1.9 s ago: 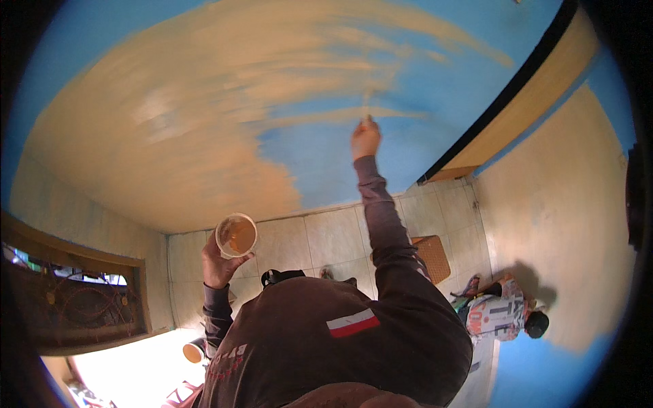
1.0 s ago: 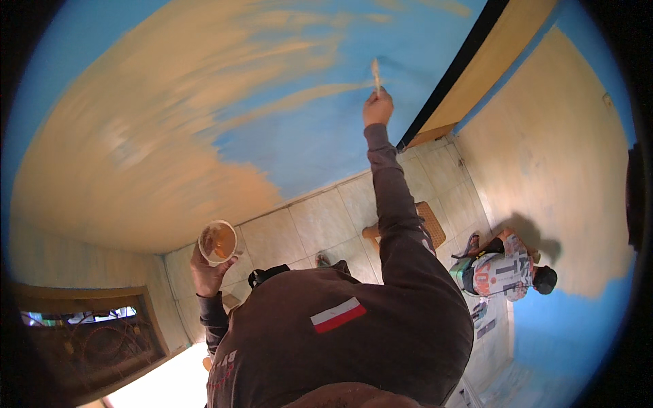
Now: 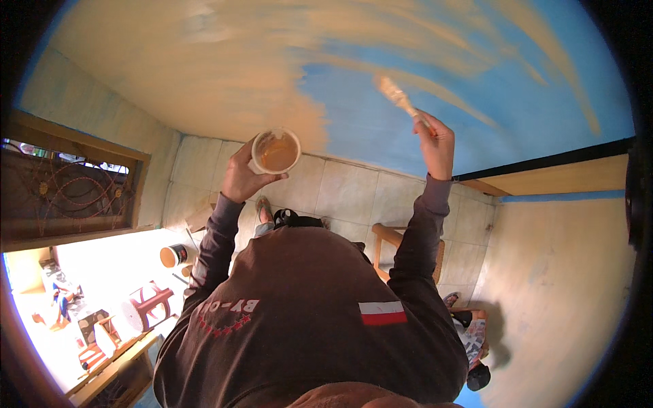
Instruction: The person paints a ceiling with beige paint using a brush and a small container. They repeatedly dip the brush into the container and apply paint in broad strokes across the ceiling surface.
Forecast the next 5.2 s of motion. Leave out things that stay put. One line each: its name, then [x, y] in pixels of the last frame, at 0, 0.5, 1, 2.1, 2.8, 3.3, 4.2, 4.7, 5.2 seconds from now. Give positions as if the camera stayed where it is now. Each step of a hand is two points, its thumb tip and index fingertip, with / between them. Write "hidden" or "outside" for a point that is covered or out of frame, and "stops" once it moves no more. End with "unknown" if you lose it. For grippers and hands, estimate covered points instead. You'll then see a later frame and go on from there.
small plastic cup of beige paint: [276, 151] [292, 153] [292, 159] [310, 85] [306, 71] [284, 85] [273, 91] [268, 93] [249, 103]
paintbrush with orange handle: [404, 103] [307, 150] [301, 152] [370, 83] [444, 96] [396, 79] [491, 116] [440, 104] [314, 79]
left hand: [284, 176]/[267, 135] [294, 178]/[287, 130] [292, 183]/[293, 132] [325, 109]/[301, 81] [318, 90]/[295, 65] [296, 103]/[275, 75] [281, 112]/[267, 77] [275, 115]/[260, 79] [261, 124]/[242, 89]
right hand: [418, 119]/[416, 115] [321, 156]/[325, 150] [308, 159]/[315, 156] [390, 101]/[389, 97] [452, 115]/[455, 111] [409, 100]/[412, 95] [500, 134]/[501, 132] [448, 127]/[449, 120] [333, 93]/[331, 81]

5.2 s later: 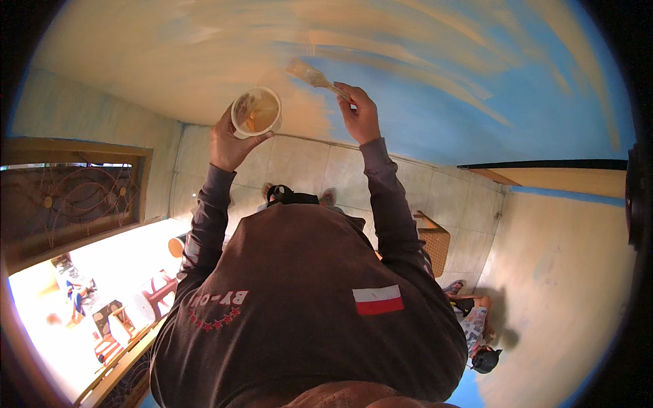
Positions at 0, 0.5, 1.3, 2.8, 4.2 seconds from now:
small plastic cup of beige paint: [256, 112] [255, 110] [276, 115] [266, 114] [266, 117]
paintbrush with orange handle: [320, 82] [327, 59] [450, 113] [416, 79] [351, 53]
left hand: [270, 133]/[247, 98] [270, 132]/[247, 97] [288, 141]/[267, 99] [280, 138]/[258, 98] [281, 141]/[256, 101]
right hand: [340, 96]/[338, 83] [345, 78]/[345, 68] [460, 135]/[464, 129] [431, 99]/[435, 91] [373, 71]/[374, 62]

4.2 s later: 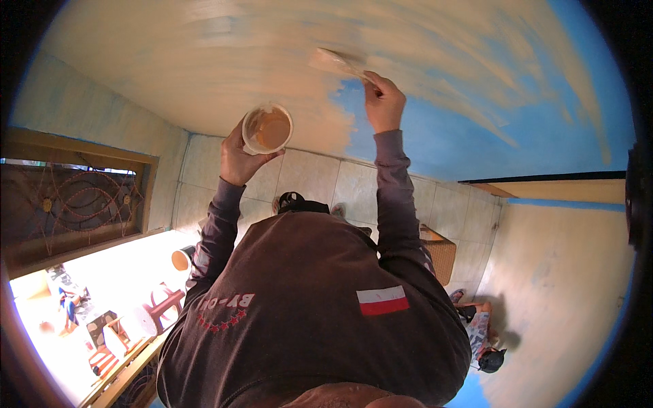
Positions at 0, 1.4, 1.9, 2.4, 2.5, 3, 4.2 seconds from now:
small plastic cup of beige paint: [267, 129] [277, 125] [286, 126] [280, 128] [278, 129] [283, 132] [277, 129]
paintbrush with orange handle: [347, 66] [384, 58] [467, 104] [287, 31] [300, 24] [416, 67] [402, 52]
left hand: [282, 152]/[258, 113] [292, 147]/[263, 109] [298, 151]/[270, 110] [295, 150]/[267, 112] [292, 151]/[264, 113] [296, 156]/[272, 115] [291, 153]/[266, 114]
right hand: [368, 83]/[368, 74] [404, 76]/[405, 66] [470, 123]/[475, 114] [306, 39]/[305, 30] [321, 37]/[320, 29] [435, 89]/[438, 80] [422, 71]/[424, 63]

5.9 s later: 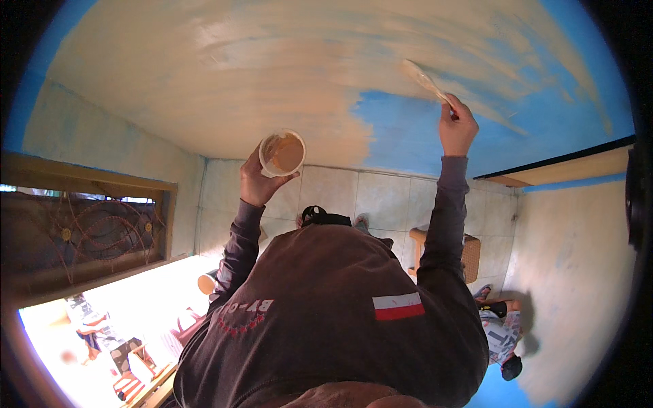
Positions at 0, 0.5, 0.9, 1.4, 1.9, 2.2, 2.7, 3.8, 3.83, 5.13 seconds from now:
paintbrush with orange handle: [431, 87] [308, 86] [371, 87] [375, 111] [341, 91] [405, 107] [347, 110] [308, 93] [305, 90] [349, 66]
right hand: [444, 103]/[446, 95] [328, 96]/[328, 89] [387, 99]/[388, 92] [393, 129]/[394, 120] [362, 102]/[362, 96] [421, 121]/[422, 115] [362, 121]/[363, 114] [329, 105]/[333, 104] [325, 100]/[330, 99] [367, 79]/[372, 80]

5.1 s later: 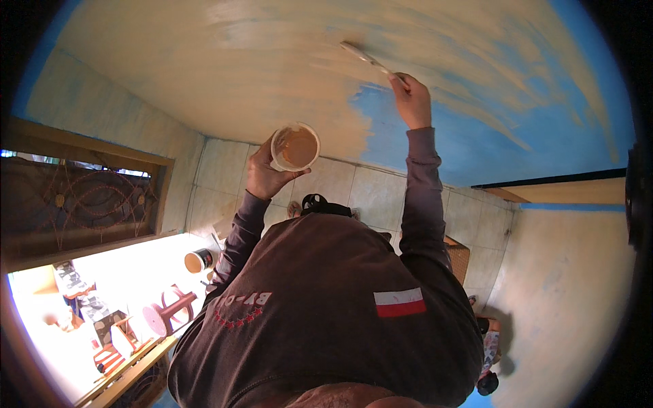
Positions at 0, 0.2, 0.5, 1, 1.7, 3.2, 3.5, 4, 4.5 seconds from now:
paintbrush with orange handle: [372, 62] [402, 74] [344, 60] [418, 82] [393, 58] [361, 55] [406, 72] [338, 49] [418, 64]
right hand: [390, 77]/[394, 79] [417, 90]/[418, 92] [365, 74]/[368, 73] [431, 99]/[433, 97] [410, 75]/[415, 73] [386, 59]/[379, 81] [431, 82]/[421, 100] [363, 53]/[360, 76] [447, 76]/[438, 96]

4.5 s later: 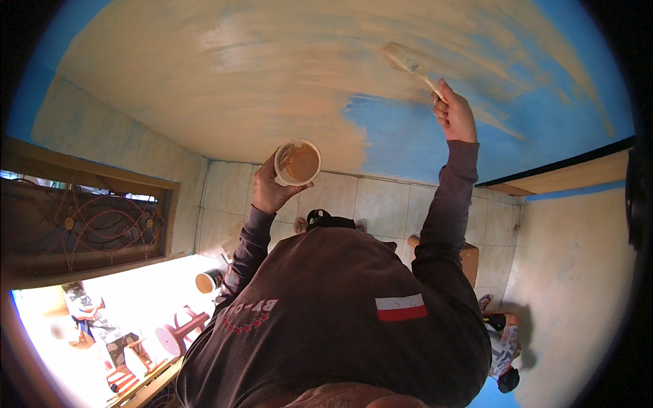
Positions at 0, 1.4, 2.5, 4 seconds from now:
paintbrush with orange handle: [413, 68] [449, 121] [459, 137] [400, 126]
right hand: [442, 77]/[435, 98] [457, 137]/[459, 142] [461, 153]/[462, 153] [412, 136]/[417, 143]

